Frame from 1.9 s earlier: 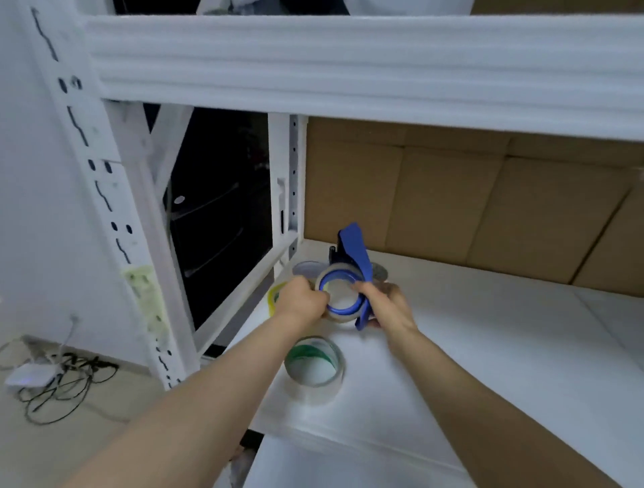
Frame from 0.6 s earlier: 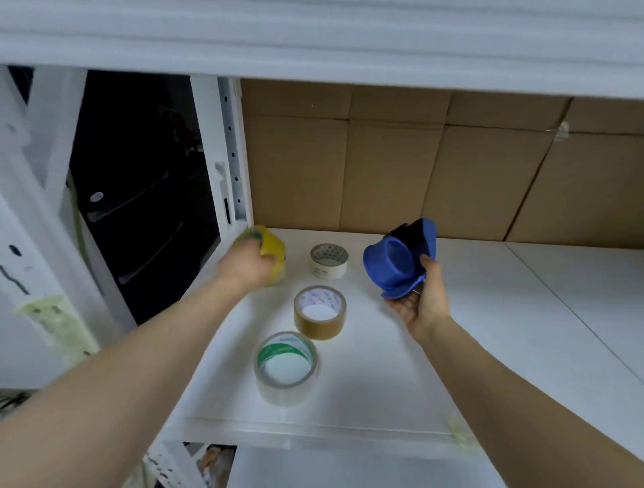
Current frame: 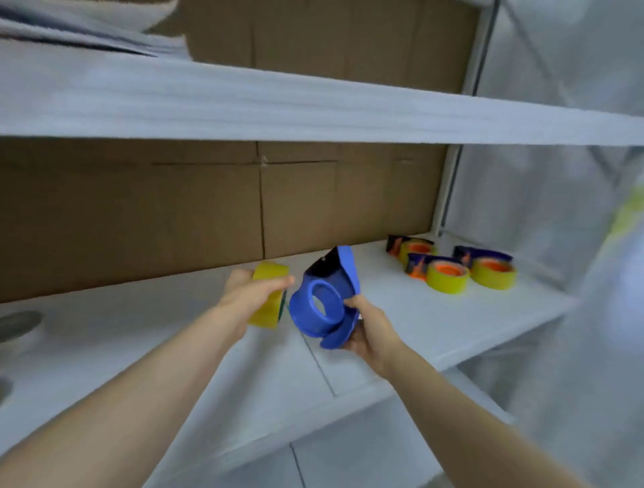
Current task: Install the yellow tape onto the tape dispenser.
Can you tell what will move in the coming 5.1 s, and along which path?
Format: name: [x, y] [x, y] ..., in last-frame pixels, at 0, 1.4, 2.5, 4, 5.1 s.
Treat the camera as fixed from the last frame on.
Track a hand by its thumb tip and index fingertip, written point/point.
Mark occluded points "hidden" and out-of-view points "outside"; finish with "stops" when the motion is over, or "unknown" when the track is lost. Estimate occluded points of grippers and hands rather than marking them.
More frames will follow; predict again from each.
blue tape dispenser: [327, 299] [463, 296] [524, 298] stops
yellow tape roll: [269, 295] [449, 254] [523, 289] [529, 265] [521, 273]
left hand: [297, 280]/[282, 283] [433, 246]/[414, 250] [481, 298]/[489, 266] [505, 262]/[486, 246] [454, 260]/[453, 275]
right hand: [341, 304]/[332, 304] [477, 285]/[465, 274] [533, 281]/[492, 269] [508, 271]/[497, 248] [510, 299]/[490, 268]

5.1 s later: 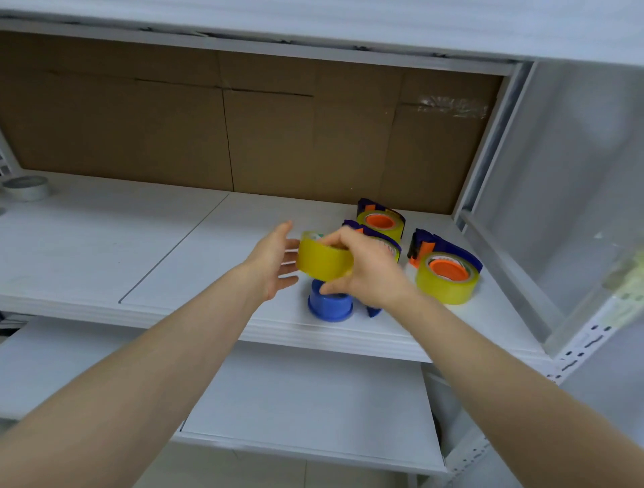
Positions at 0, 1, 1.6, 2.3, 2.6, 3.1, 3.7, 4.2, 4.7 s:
blue tape dispenser: [339, 300] [342, 274] [336, 292] [331, 304] [327, 302] [325, 302] [326, 300] [330, 301] [334, 301]
yellow tape roll: [325, 257] [332, 293] [328, 278] [331, 288] [321, 287] [319, 288] [324, 289] [337, 296] [343, 295]
left hand: [294, 222]/[307, 245] [302, 283]/[303, 290] [336, 266]/[325, 265] [330, 279]/[333, 277] [319, 265]/[320, 273] [318, 269]/[321, 277] [323, 272]/[329, 277] [349, 284]/[346, 285] [343, 285]/[348, 283]
right hand: [317, 289]/[319, 243] [352, 276]/[365, 257] [341, 293]/[349, 280] [344, 260]/[338, 265] [330, 300]/[327, 276] [324, 293]/[330, 282] [326, 302]/[337, 278] [335, 267]/[325, 257] [346, 272]/[343, 264]

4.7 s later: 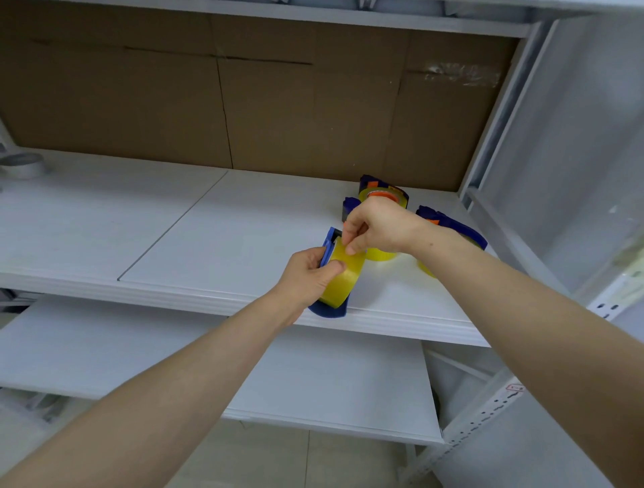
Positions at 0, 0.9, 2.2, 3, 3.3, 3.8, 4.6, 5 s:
blue tape dispenser: [332, 279] [330, 278] [332, 272] [320, 271] [318, 266] [313, 261] stops
yellow tape roll: [342, 273] [338, 274] [332, 268] [319, 264] [320, 258] [325, 259] [313, 262] [314, 263]
left hand: [341, 262]/[347, 261] [337, 262]/[341, 264] [332, 258]/[340, 257] [319, 260]/[321, 255] [321, 259]/[327, 248] [330, 282]/[328, 252] [314, 258]/[319, 250] [310, 256]/[314, 254]
right hand: [345, 249]/[342, 241] [343, 245]/[342, 238] [366, 230]/[363, 233] [389, 256]/[376, 255] [373, 253]/[372, 244] [330, 244]/[333, 248] [319, 272]/[318, 247] [322, 281]/[321, 253]

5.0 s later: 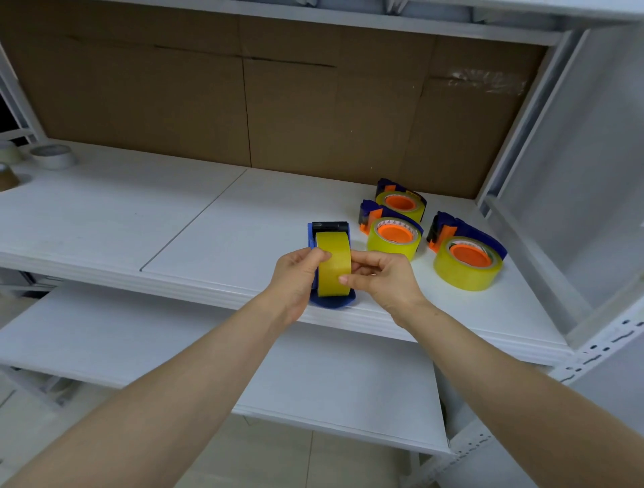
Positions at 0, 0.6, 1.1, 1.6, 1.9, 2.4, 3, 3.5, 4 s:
blue tape dispenser: [330, 266] [331, 268] [334, 268] [334, 268] [336, 268] [336, 276] stops
yellow tape roll: [333, 264] [332, 265] [344, 269] [345, 270] [346, 270] [339, 271] [335, 263] [327, 271] [332, 272]
left hand: [329, 256]/[333, 255] [323, 256]/[330, 257] [341, 280]/[350, 261] [343, 284]/[351, 261] [343, 282]/[350, 259] [355, 268]/[350, 259] [351, 245]/[343, 254] [341, 254]/[330, 268] [334, 247]/[331, 267]
right hand: [340, 282]/[340, 254] [332, 289]/[344, 278] [341, 240]/[340, 228] [344, 246]/[344, 242] [346, 240]/[343, 236] [354, 233]/[348, 225] [369, 221]/[364, 218] [354, 221]/[354, 221] [358, 220]/[362, 223]

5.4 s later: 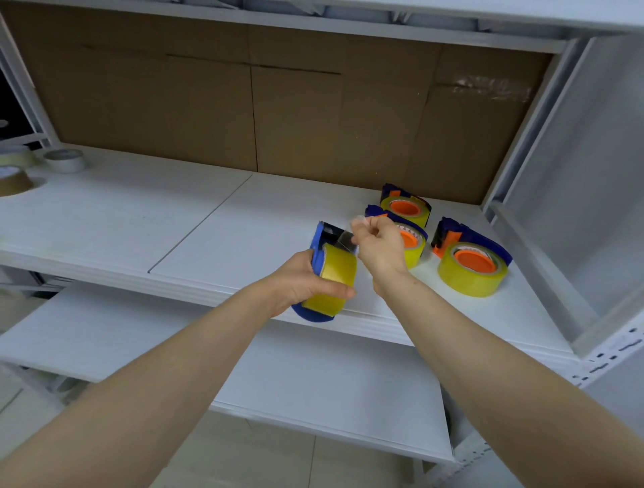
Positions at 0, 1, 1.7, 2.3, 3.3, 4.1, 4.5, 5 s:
blue tape dispenser: [326, 271] [329, 273] [336, 278] [340, 280] [341, 276] [332, 276] [331, 265] [341, 251]
yellow tape roll: [331, 281] [327, 281] [331, 280] [335, 282] [331, 278] [312, 276] [306, 264] [312, 250]
left hand: [357, 293]/[347, 267] [339, 263]/[336, 276] [337, 245]/[331, 271] [344, 249]/[334, 275] [346, 275]/[345, 270] [321, 242]/[320, 267] [302, 223]/[303, 250] [305, 211]/[308, 239]
right hand: [357, 217]/[358, 227] [370, 235]/[370, 242] [359, 248]/[363, 256] [374, 242]/[377, 255] [372, 225]/[382, 231] [377, 223]/[381, 230] [369, 222]/[379, 239] [358, 225]/[338, 226]

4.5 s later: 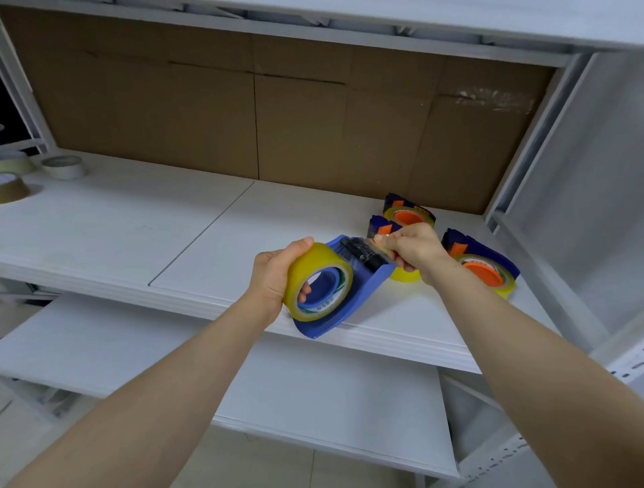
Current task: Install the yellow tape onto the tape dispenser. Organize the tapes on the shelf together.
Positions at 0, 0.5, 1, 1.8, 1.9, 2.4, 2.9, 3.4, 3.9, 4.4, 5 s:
blue tape dispenser: [344, 285] [353, 269] [354, 274] [380, 245] [389, 243] [450, 202] [490, 199] [470, 219] [439, 220] hidden hidden
yellow tape roll: [318, 283] [325, 270] [326, 275] [351, 242] [360, 241] [431, 211] [479, 208] [465, 229] [436, 227] hidden hidden
left hand: [310, 237]/[311, 265] [314, 225]/[317, 254] [312, 228]/[315, 257] [323, 212]/[339, 229] [329, 208]/[354, 233] [433, 192]/[415, 214] [405, 219]/[397, 218] [402, 241]/[384, 222] [236, 234]/[224, 208] outside outside
right hand: [377, 235]/[387, 253] [366, 239]/[345, 239] [369, 235]/[351, 240] [358, 257]/[363, 246] [367, 258]/[374, 249] [436, 220]/[449, 215] [496, 212]/[503, 209] [472, 225]/[483, 227] [297, 210]/[304, 196] [32, 217]/[46, 206] outside/[6, 164]

